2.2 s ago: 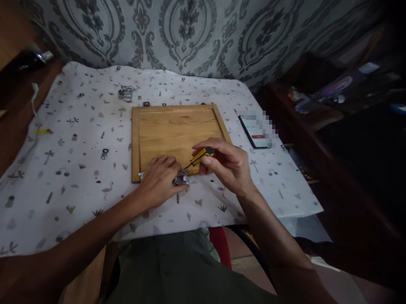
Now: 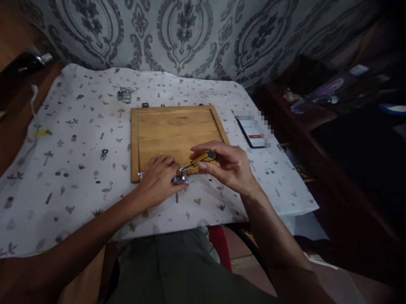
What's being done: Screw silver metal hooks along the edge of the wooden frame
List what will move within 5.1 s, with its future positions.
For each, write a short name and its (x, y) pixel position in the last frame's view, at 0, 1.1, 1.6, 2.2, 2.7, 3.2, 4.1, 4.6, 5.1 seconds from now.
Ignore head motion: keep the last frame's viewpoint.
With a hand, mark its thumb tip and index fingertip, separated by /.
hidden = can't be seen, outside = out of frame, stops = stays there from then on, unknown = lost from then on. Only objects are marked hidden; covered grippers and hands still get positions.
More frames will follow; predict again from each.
yellow and black screwdriver: (199, 160) (198, 158) (200, 158) (198, 159) (199, 158) (210, 155) (212, 160) (210, 157) (205, 156)
right hand: (193, 164)/(192, 156) (186, 159)/(197, 161) (188, 161)/(196, 157) (190, 162)/(195, 161) (192, 158)/(197, 161) (209, 149)/(209, 153) (211, 155)/(211, 157) (208, 153)/(208, 157) (203, 154)/(203, 156)

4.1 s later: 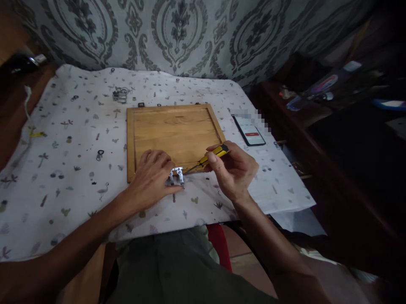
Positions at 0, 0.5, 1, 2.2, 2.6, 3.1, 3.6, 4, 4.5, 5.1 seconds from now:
yellow and black screwdriver: (207, 158) (205, 156) (200, 155) (194, 157) (195, 157) (194, 156) (198, 153) (200, 155) (196, 159) (196, 156)
right hand: (206, 153)/(206, 155) (203, 152)/(203, 155) (198, 152)/(198, 154) (182, 156)/(201, 164) (182, 153)/(203, 164) (182, 151)/(202, 164) (191, 144)/(210, 159) (193, 146)/(212, 161) (189, 150)/(208, 164) (187, 153)/(194, 148)

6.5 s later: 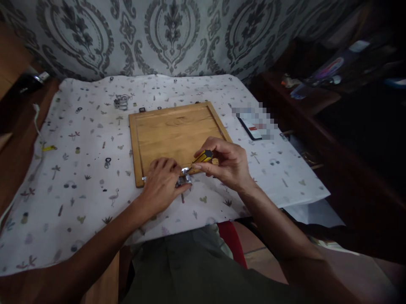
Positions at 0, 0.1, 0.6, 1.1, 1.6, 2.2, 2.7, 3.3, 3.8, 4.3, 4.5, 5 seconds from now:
right hand: (190, 168)/(199, 162) (191, 167)/(197, 160) (190, 169)/(193, 164) (195, 170)/(188, 156) (192, 171)/(194, 163) (190, 173)/(196, 167) (188, 171)/(196, 169) (194, 172)/(193, 161) (202, 171)/(196, 161) (189, 167)/(195, 162) (192, 166)/(196, 160) (196, 167)/(192, 161)

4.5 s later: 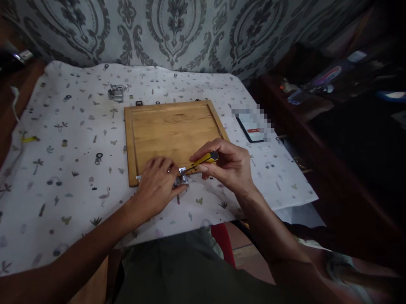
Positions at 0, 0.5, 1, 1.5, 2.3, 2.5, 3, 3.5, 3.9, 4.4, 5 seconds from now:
right hand: (193, 168)/(196, 161) (197, 168)/(192, 162) (191, 167)/(192, 161) (187, 168)/(198, 164) (187, 167)/(200, 164) (187, 165)/(199, 164) (199, 157)/(203, 158) (201, 156)/(205, 157) (197, 158)/(202, 158) (187, 163)/(195, 161) (191, 160)/(192, 162)

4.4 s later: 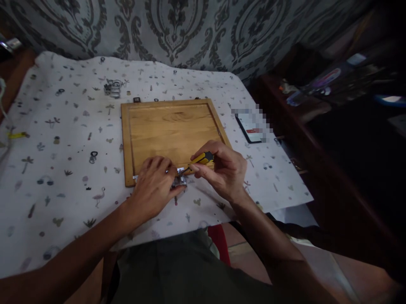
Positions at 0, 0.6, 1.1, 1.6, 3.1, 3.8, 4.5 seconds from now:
yellow and black screwdriver: (198, 160) (198, 159) (199, 159) (218, 155) (208, 162) (201, 163) (197, 162)
right hand: (186, 164)/(195, 162) (190, 162)/(191, 163) (192, 164)/(191, 163) (228, 148)/(220, 151) (207, 158)/(205, 160) (189, 166)/(195, 165) (187, 171)/(189, 165)

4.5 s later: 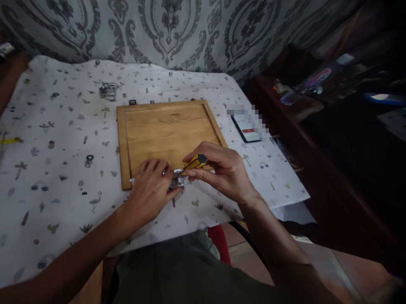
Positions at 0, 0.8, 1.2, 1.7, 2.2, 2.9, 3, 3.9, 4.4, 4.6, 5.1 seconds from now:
yellow and black screwdriver: (193, 164) (217, 156) (223, 159) (224, 160) (211, 160) (197, 157) (196, 158) (194, 159) (213, 156) (220, 154) (202, 158)
right hand: (182, 173)/(185, 167) (208, 156)/(210, 153) (218, 157)/(220, 156) (221, 158)/(219, 158) (203, 161)/(205, 160) (185, 161)/(192, 163) (185, 162)/(188, 162) (183, 165)/(189, 168) (201, 157)/(202, 158) (209, 153)/(210, 155) (193, 160)/(195, 161)

